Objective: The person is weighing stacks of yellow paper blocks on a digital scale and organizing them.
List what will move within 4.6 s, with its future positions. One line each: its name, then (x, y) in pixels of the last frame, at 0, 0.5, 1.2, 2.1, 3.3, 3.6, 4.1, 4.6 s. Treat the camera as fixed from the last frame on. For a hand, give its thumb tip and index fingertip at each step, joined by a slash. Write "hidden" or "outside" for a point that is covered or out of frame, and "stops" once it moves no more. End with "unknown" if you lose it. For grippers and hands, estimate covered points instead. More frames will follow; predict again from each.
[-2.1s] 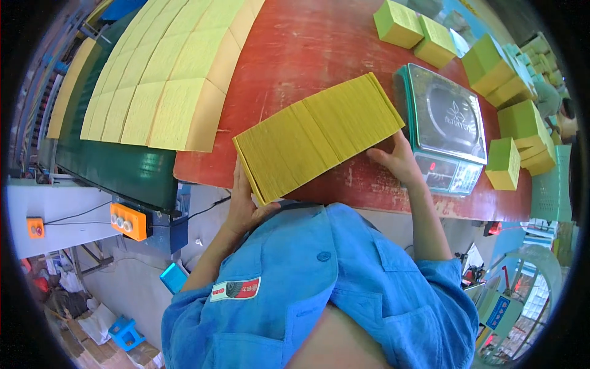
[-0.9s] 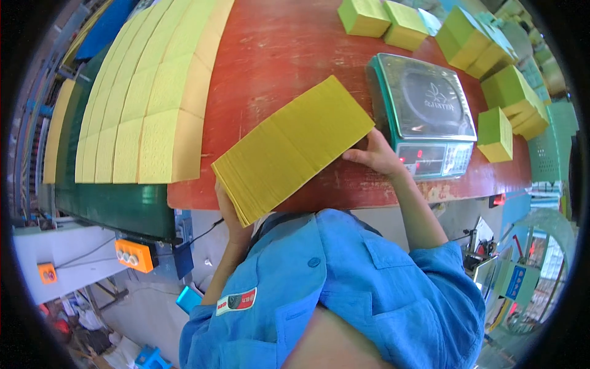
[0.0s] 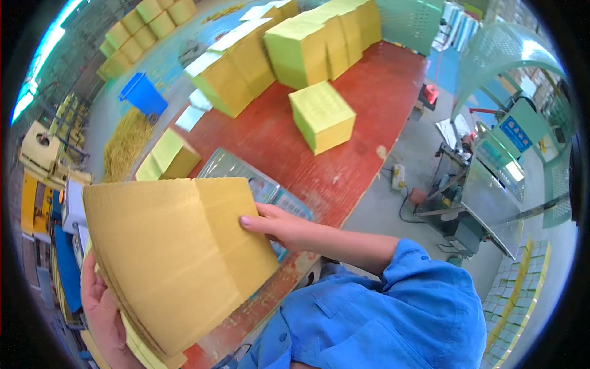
tall yellow paper stack: (180, 258) (295, 165) (350, 93) (369, 77) (383, 29) (392, 30) stops
left hand: (114, 284)/(106, 249) (228, 176)/(248, 164) (357, 61)/(355, 72) (378, 53)/(370, 66) (394, 10)/(392, 22) (398, 53)/(380, 47) (169, 344)/(168, 345) (167, 353)/(153, 350)
right hand: (240, 219)/(228, 212) (369, 145)/(346, 150) (382, 76)/(371, 89) (411, 96)/(410, 99) (385, 73)/(386, 63) (403, 70)/(401, 64) (264, 258)/(259, 265) (261, 361)/(260, 361)

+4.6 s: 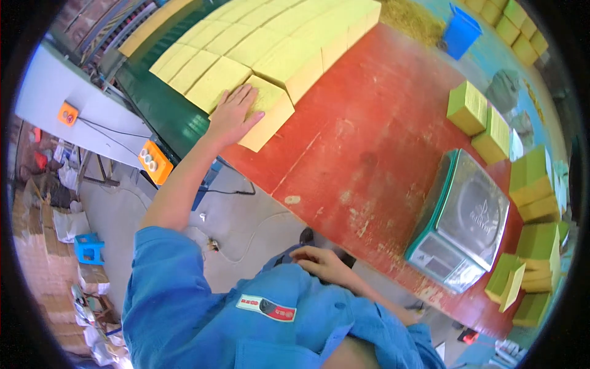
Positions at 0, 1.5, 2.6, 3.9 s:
yellow paper block: (255, 113) (495, 215) (477, 225) (477, 225)
yellow paper block: (289, 71) (289, 71) (317, 207) (502, 168)
left hand: (260, 115)/(254, 90) (403, 182)/(393, 192) (266, 207)/(290, 206) (541, 159)/(526, 162)
right hand: (299, 261)/(294, 254) (485, 252)/(506, 229) (341, 213)/(349, 192) (531, 198)/(519, 195)

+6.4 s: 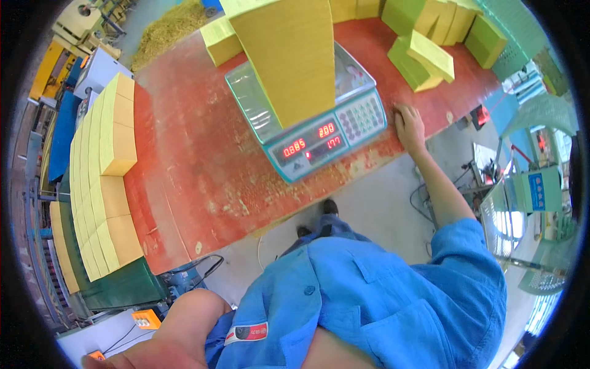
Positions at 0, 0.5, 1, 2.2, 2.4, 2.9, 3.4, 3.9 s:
thin bunch of yellow paper sheets: hidden hidden hidden (190, 114) (225, 191) (267, 219) (213, 51) outside
right hand: (398, 115)/(398, 107) (397, 122)/(395, 113) (406, 131)/(404, 121) (401, 117)/(400, 108) (402, 121)/(399, 115) (290, 218)/(287, 220) (302, 59)/(290, 35) outside

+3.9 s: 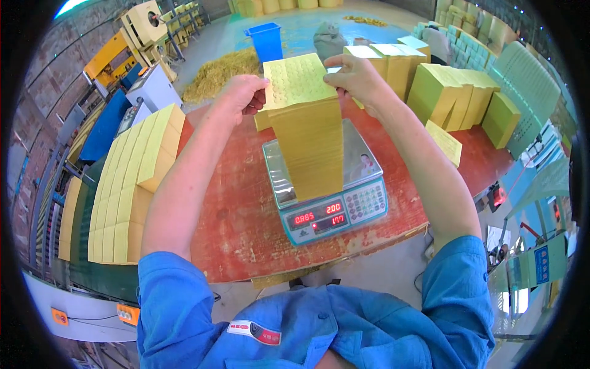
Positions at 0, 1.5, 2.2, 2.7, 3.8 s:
yellow paper block: (315, 173) (315, 173) (311, 182) (306, 181) (245, 213)
yellow paper block: (304, 120) (304, 120) (301, 135) (307, 133) (185, 246)
thin bunch of yellow paper sheets: (298, 81) hidden hidden (279, 102) (178, 254)
left hand: (267, 81)/(265, 90) (199, 245)/(203, 246) (318, 93)/(296, 92) (333, 114)/(300, 92) (183, 278)/(174, 249)
right hand: (325, 78)/(325, 67) (391, 168)/(386, 164) (336, 131)/(324, 133) (328, 194)/(312, 198) (262, 240)/(264, 211)

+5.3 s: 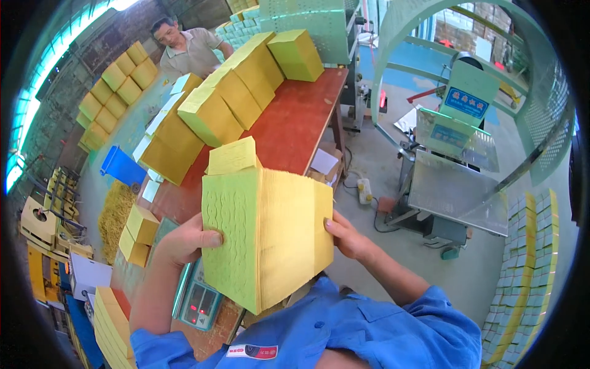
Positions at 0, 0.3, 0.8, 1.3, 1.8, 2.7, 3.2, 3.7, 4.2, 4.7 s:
yellow paper block: (309, 226) (311, 172) (293, 143) (298, 137) (304, 118) (297, 81) stops
yellow paper block: (256, 235) (256, 174) (244, 137) (261, 121) (276, 90) (285, 51) (284, 57) stops
thin bunch of yellow paper sheets: (230, 235) (234, 174) (233, 132) (256, 118) (275, 83) (275, 40) hidden hidden hidden hidden
yellow paper block: (127, 337) (127, 337) (127, 337) (127, 337) (127, 337) (127, 337) (127, 337) (127, 337) (127, 337) (150, 341)
left hand: (224, 241)/(235, 210) (230, 178)/(245, 174) (230, 123)/(239, 127) (250, 114)/(256, 123) (274, 72)/(280, 84) (266, 65)/(265, 81) (150, 341)/(155, 333) (125, 345)/(120, 346) (113, 316)/(107, 315) (130, 317)/(121, 314)
right hand: (326, 220)/(315, 209) (311, 153)/(303, 158) (283, 113)/(281, 129) (324, 118)/(326, 114) (305, 122)/(310, 119) (320, 101)/(317, 95) (207, 261)/(194, 264) (218, 356)/(201, 354) (215, 357)/(208, 355) (226, 357)/(213, 354)

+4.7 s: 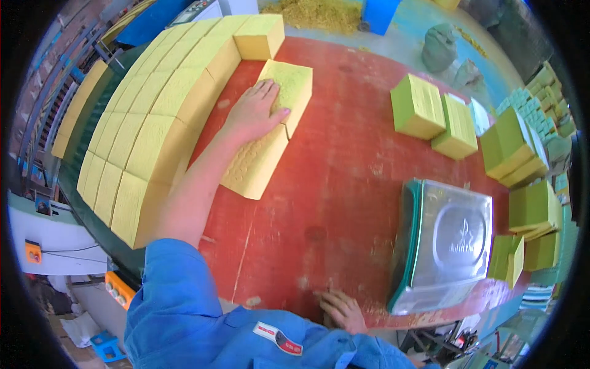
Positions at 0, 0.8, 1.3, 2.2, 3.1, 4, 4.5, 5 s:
yellow paper block: (253, 161) (291, 270) (324, 330) (483, 250) (483, 238) stops
yellow paper block: (286, 92) (333, 195) (333, 195) (333, 195) (298, 278) (427, 240) (479, 174) (480, 172)
left hand: (285, 111)/(273, 84) (298, 288)/(272, 250) (306, 356)/(295, 316) (401, 272)/(378, 242) (253, 317)/(261, 300) (439, 325)/(453, 279) (544, 210)/(520, 196) (538, 200)/(514, 194)
right hand: (326, 317)/(323, 302) (326, 334)/(319, 325) (347, 363)/(354, 334) (469, 281)/(492, 261) (319, 314)/(333, 279) (495, 313)/(475, 293) (518, 220)/(506, 219) (514, 220)/(502, 217)

